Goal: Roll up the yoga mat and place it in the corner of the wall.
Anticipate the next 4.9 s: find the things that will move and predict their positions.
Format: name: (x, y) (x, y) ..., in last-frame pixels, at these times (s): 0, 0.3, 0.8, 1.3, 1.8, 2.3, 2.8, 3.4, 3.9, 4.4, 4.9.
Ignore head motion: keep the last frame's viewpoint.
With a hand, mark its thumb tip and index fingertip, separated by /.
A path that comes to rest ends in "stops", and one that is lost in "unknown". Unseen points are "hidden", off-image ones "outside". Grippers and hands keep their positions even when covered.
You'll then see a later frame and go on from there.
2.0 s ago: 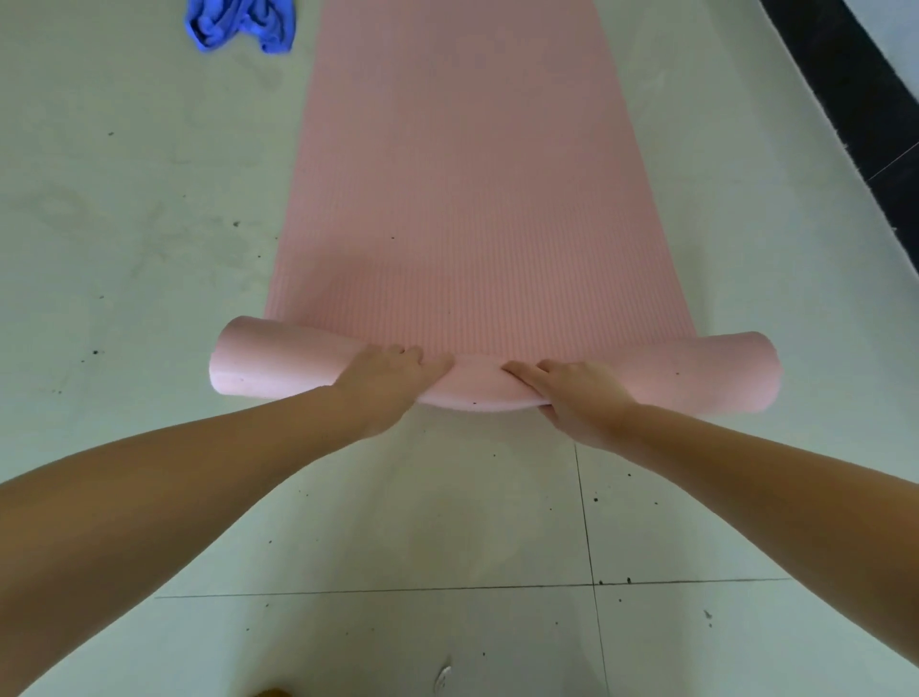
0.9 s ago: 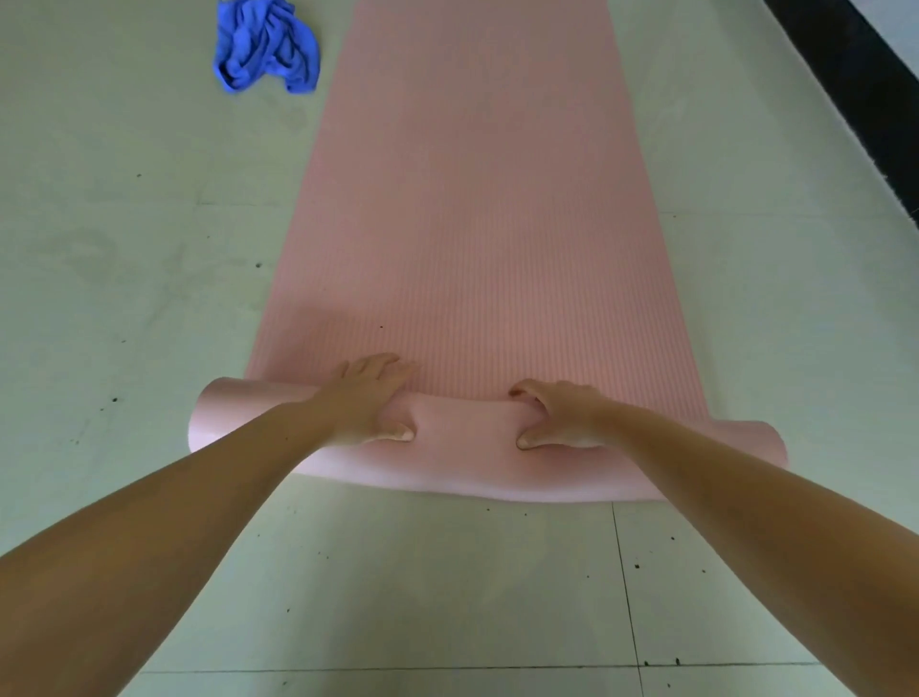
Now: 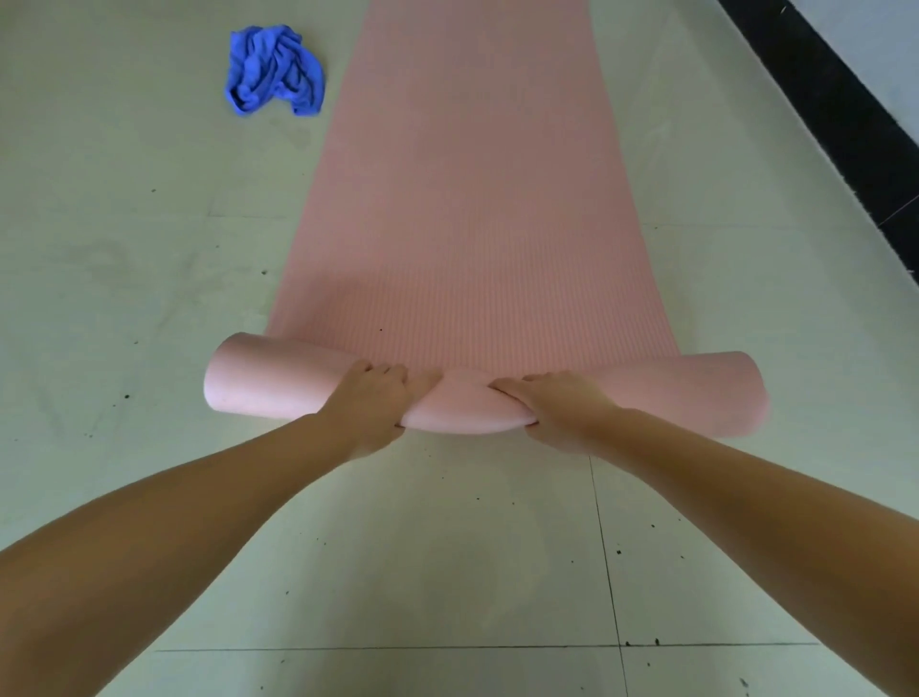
pink yoga mat: (478, 259) (481, 275) (469, 323) (468, 285) (474, 269) (471, 293) (468, 285) (477, 244) (484, 271) (470, 366) (473, 323)
left hand: (411, 408)/(440, 353) (399, 450)/(434, 409) (406, 489)/(420, 441) (414, 400)/(427, 382) (429, 425)/(463, 353) (400, 491)/(444, 423) (434, 426)/(459, 362) (464, 403)/(476, 310) (421, 470)/(441, 365) (471, 516)/(468, 448) (485, 417)/(474, 395)
right hand: (523, 405)/(485, 371) (524, 451)/(482, 435) (523, 468)/(518, 429) (526, 492)/(512, 385) (539, 442)/(518, 363) (530, 466)/(484, 446) (529, 425)/(515, 382) (527, 411)/(516, 324) (531, 418)/(490, 387) (556, 495)/(536, 447) (523, 493)/(509, 384)

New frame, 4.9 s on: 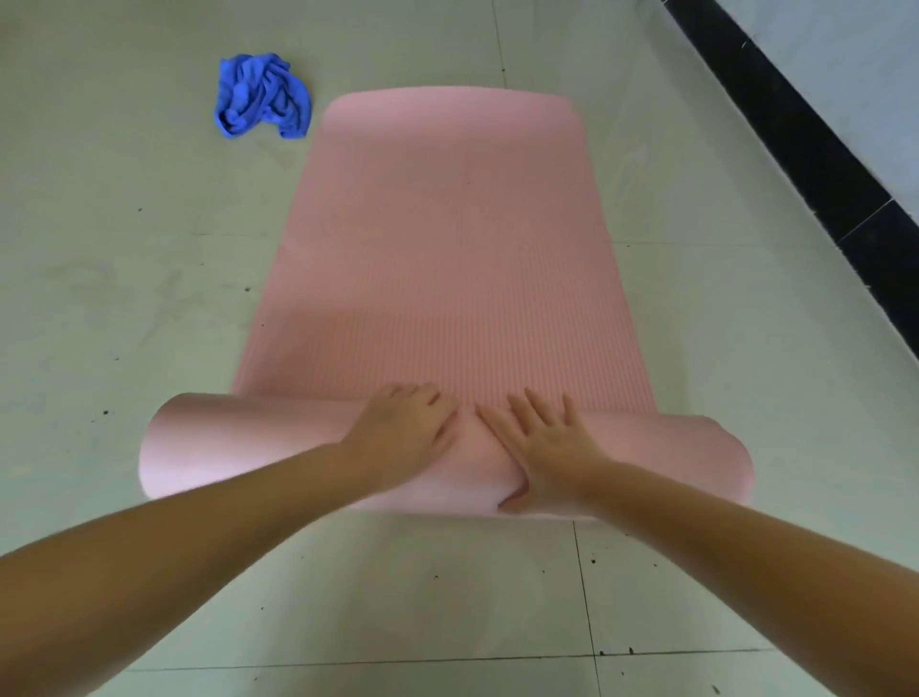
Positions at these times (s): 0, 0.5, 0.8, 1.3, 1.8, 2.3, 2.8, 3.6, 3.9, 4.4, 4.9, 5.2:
pink yoga mat: (448, 338) (457, 334) (445, 400) (449, 342) (450, 364) (442, 370) (449, 338) (435, 370) (442, 358) (449, 373) (452, 371) (458, 342)
left hand: (458, 428)/(450, 408) (397, 484)/(433, 387) (397, 560)/(428, 451) (443, 491)/(481, 384) (434, 512)/(468, 413) (426, 530)/(457, 422) (420, 472)/(450, 364) (445, 490)/(476, 380) (438, 436)/(457, 338) (384, 498)/(429, 385) (440, 399)/(439, 309) (440, 407)/(449, 309)
right hand: (499, 504)/(484, 397) (499, 460)/(504, 416) (507, 519)/(505, 481) (489, 436)/(485, 379) (498, 512)/(480, 420) (490, 451)/(488, 385) (504, 464)/(480, 369) (517, 404)/(515, 339) (509, 469)/(495, 358) (499, 446)/(482, 361) (529, 363)/(523, 311) (499, 415)/(503, 324)

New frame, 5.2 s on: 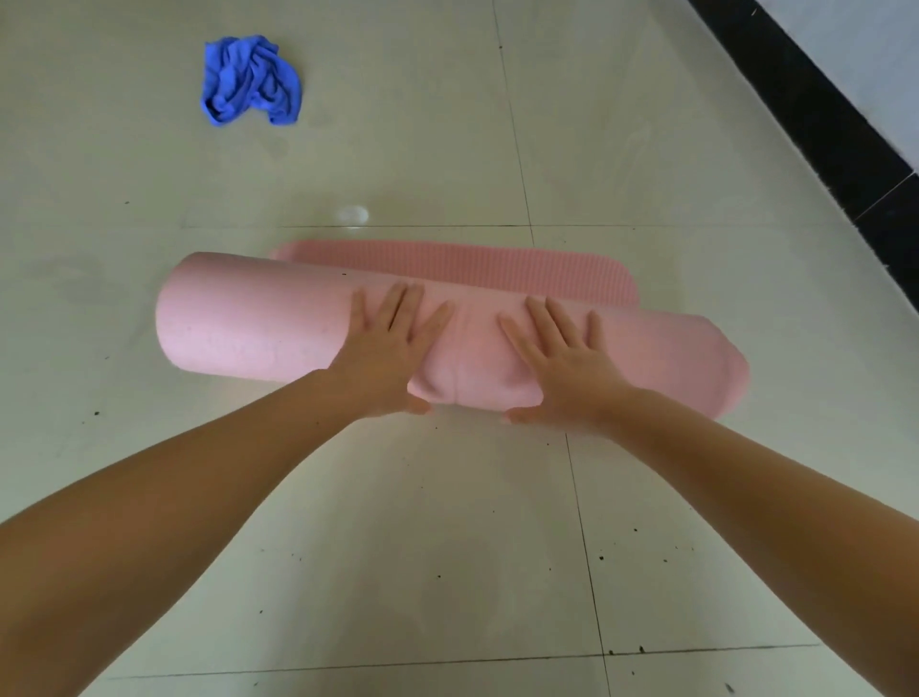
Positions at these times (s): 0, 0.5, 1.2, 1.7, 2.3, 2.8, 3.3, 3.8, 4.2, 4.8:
pink yoga mat: (457, 333) (444, 351) (455, 454) (454, 357) (440, 345) hidden hidden hidden hidden hidden
left hand: (439, 402)/(446, 299) (414, 418)/(440, 338) (423, 552)/(451, 429) (409, 369)/(406, 307) (214, 307)/(222, 319) unknown
right hand: (501, 409)/(504, 313) (492, 282)/(497, 307) (494, 381)/(496, 398) (515, 372)/(502, 333) (515, 314)/(508, 288) outside unknown

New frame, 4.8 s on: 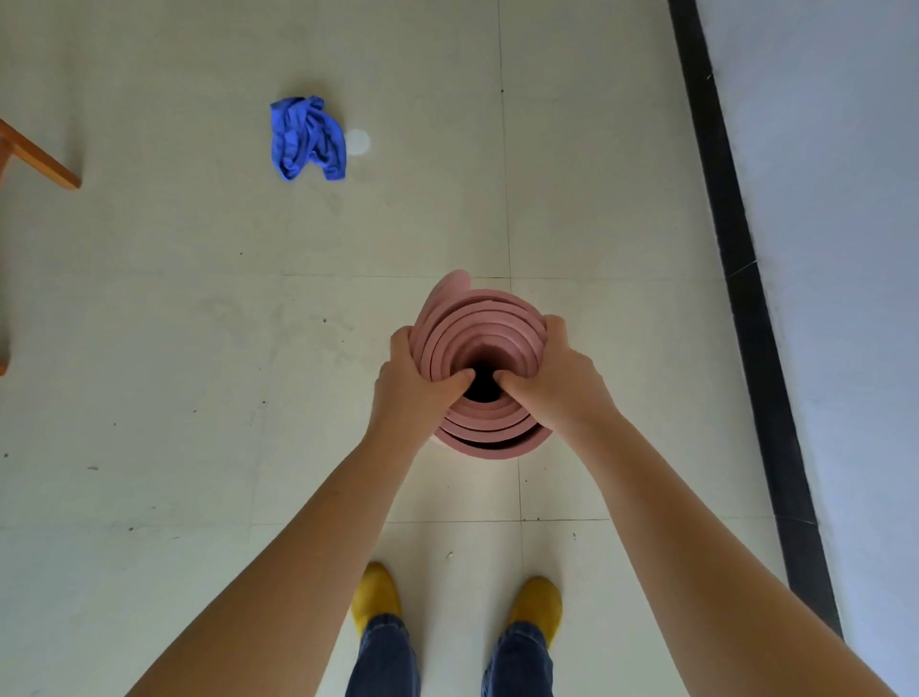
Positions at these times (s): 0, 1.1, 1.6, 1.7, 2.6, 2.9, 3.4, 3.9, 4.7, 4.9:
pink yoga mat: (481, 371) (622, 562) outside outside hidden hidden hidden hidden hidden hidden
left hand: (472, 362)/(421, 326) outside/(646, 584) unknown
right hand: (495, 368)/(532, 323) outside unknown

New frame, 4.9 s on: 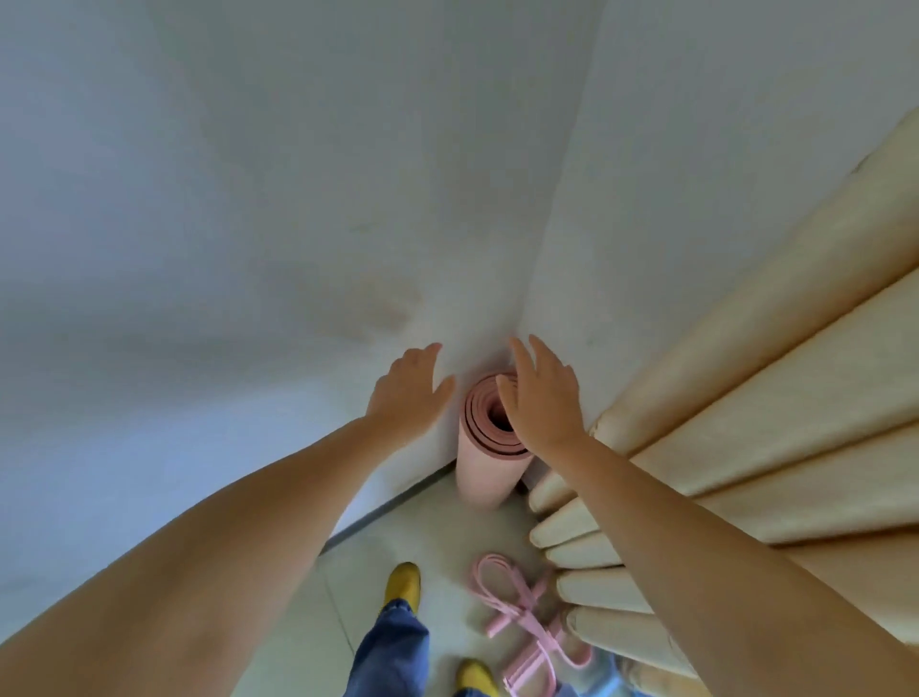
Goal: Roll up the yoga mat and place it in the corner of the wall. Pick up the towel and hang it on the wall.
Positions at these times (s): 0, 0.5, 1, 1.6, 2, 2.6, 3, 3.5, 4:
left hand: (449, 371)/(435, 337) (120, 684)/(60, 631) unknown
right hand: (502, 373)/(514, 338) (236, 597)/(233, 526) unknown

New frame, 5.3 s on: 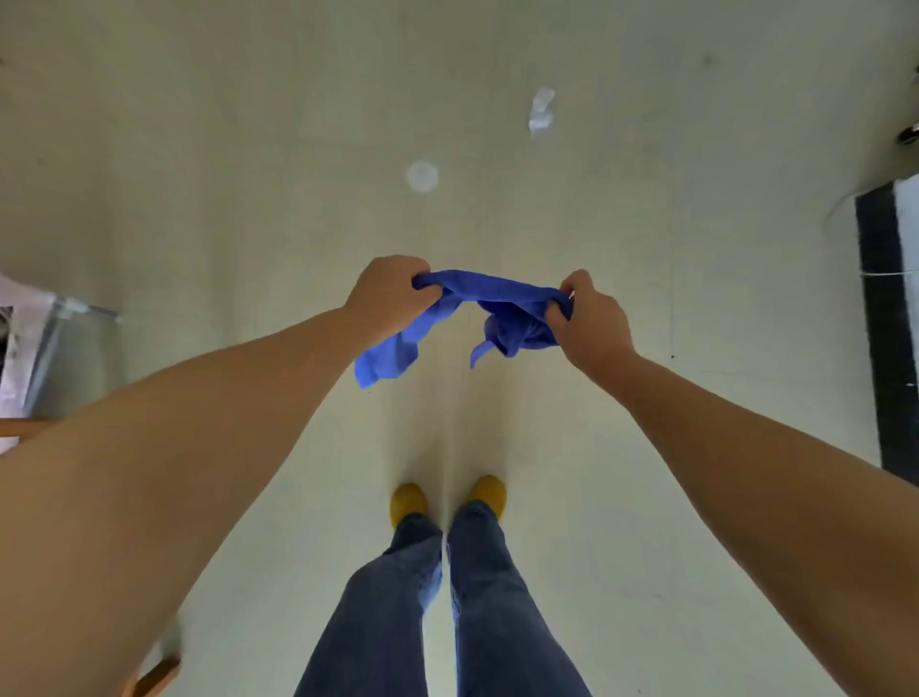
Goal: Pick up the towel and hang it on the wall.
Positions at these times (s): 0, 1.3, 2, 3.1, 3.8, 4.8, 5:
blue towel: (474, 309) outside hidden hidden hidden hidden hidden

